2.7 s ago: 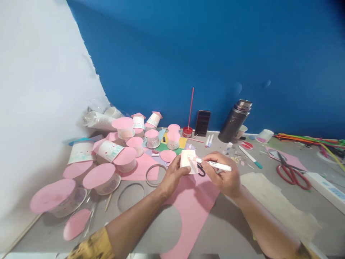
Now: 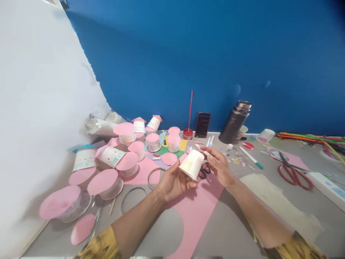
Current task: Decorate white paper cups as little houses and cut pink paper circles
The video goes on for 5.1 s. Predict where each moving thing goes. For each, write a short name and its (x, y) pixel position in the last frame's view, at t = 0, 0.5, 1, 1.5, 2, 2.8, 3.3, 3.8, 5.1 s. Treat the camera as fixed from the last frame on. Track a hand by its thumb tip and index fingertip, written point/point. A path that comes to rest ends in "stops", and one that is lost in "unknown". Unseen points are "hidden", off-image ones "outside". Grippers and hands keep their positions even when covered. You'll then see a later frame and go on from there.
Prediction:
white paper cup: (192, 165) (197, 162) (189, 155) (184, 150) (196, 161) (192, 157) (190, 156) (189, 155) (185, 153)
white marker with pink tip: (208, 155) (215, 151) (213, 146) (205, 156) (206, 157) (208, 161) stops
left hand: (182, 158)/(197, 162) (184, 161)/(189, 167) (184, 162)/(183, 162) (180, 158)/(179, 158) (187, 164)/(186, 167) (189, 166)/(185, 169) (188, 165)/(183, 167) (187, 164)/(182, 166) (183, 162)/(182, 161)
right hand: (205, 156)/(201, 149) (207, 155)/(208, 146) (211, 152)/(207, 144) (208, 159)/(206, 154) (205, 155)/(198, 150) (213, 146)/(212, 147) (236, 139)/(236, 139) (230, 141)/(233, 139) (213, 149)/(216, 154)

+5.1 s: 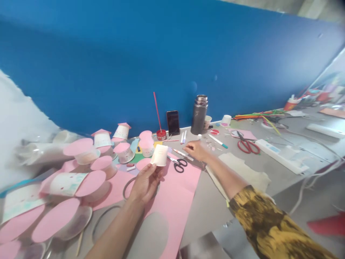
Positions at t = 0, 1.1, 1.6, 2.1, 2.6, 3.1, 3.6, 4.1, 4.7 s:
white paper cup: (160, 155) (154, 153) (158, 157) (167, 160) (165, 159) (152, 157) (154, 158) stops
white marker with teal cap: (218, 142) (182, 143) (183, 137) (176, 145) (176, 144) (180, 158) (180, 162) (181, 159) (182, 160)
left hand: (158, 165)/(157, 164) (153, 162)/(150, 162) (157, 165)/(152, 170) (150, 161)/(162, 161) (145, 162)/(166, 155) (136, 158)/(154, 149) (139, 161)/(156, 150) (137, 159)/(155, 151) (134, 162)/(152, 154)
right hand: (186, 145)/(190, 148) (186, 146)/(184, 142) (185, 139)/(183, 137) (173, 152)/(174, 147) (174, 154)/(175, 145) (175, 160)/(176, 158) (175, 163)/(175, 163) (175, 162)/(176, 163) (177, 160)/(177, 162)

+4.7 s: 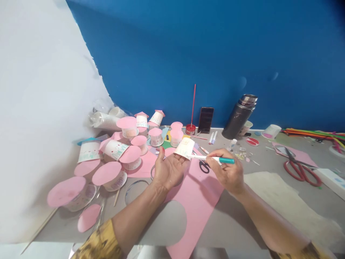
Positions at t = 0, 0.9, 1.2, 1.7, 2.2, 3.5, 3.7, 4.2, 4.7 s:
white paper cup: (185, 148) (197, 161) (198, 154) (189, 146) (187, 146) stops
white marker with teal cap: (212, 158) (207, 146) (211, 144) (227, 141) (214, 158) (216, 156) (217, 156) (215, 157) (218, 155)
left hand: (164, 146)/(181, 144) (174, 148)/(197, 153) (176, 148)/(195, 147) (170, 145)/(189, 142) (172, 147)/(182, 138) (161, 146)/(179, 144) (160, 146)/(178, 143) (166, 144)/(181, 141) (168, 144)/(184, 142)
right hand: (209, 157)/(209, 159) (207, 155)/(204, 143) (209, 148)/(207, 141) (226, 141)/(219, 138) (209, 157)/(205, 156) (213, 154)/(209, 156) (214, 154)/(211, 157) (212, 156)/(208, 157) (214, 154)/(210, 154)

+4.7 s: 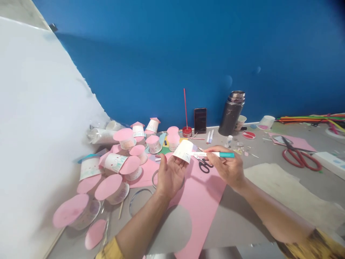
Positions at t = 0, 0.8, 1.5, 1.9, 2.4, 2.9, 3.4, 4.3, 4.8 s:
white marker with teal cap: (212, 154) (212, 156) (212, 154) (211, 157) (208, 159) (211, 156) (208, 160) (213, 152) (217, 140)
left hand: (165, 150)/(180, 146) (171, 155)/(185, 146) unknown
right hand: (209, 153)/(205, 154) (207, 156)/(203, 157) (208, 154)/(204, 155) (207, 157)/(203, 157) (207, 157)/(203, 159) (208, 156)/(204, 157) (205, 159)/(202, 160) (211, 151)/(207, 151) (213, 142)/(209, 136)

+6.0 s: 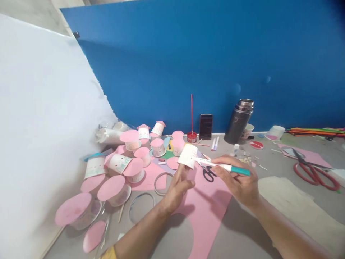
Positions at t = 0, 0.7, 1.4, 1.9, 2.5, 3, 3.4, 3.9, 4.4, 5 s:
white paper cup: (188, 156) (189, 157) (189, 157) (189, 158) (189, 158) (189, 159) (190, 158) (190, 159) (189, 158) (198, 169)
white marker with teal cap: (221, 166) (217, 170) (221, 168) (219, 167) (218, 169) (218, 169) (220, 167) (227, 159) (216, 158) (216, 157)
left hand: (194, 182)/(194, 152) (196, 184)/(195, 155) (192, 176)/(191, 154) (194, 178)/(193, 154) (196, 180)/(194, 155) (193, 177)/(193, 154) (192, 175)/(192, 155) (187, 169)/(191, 156) (185, 165)/(188, 158) (192, 168)/(197, 167)
right hand: (216, 167)/(213, 165) (212, 169)/(209, 169) (213, 167)/(210, 167) (214, 167)/(211, 167) (212, 168)/(209, 168) (213, 167)/(210, 169) (214, 166)/(211, 168) (221, 158)/(219, 157) (224, 165)/(213, 151) (228, 164)/(220, 164)

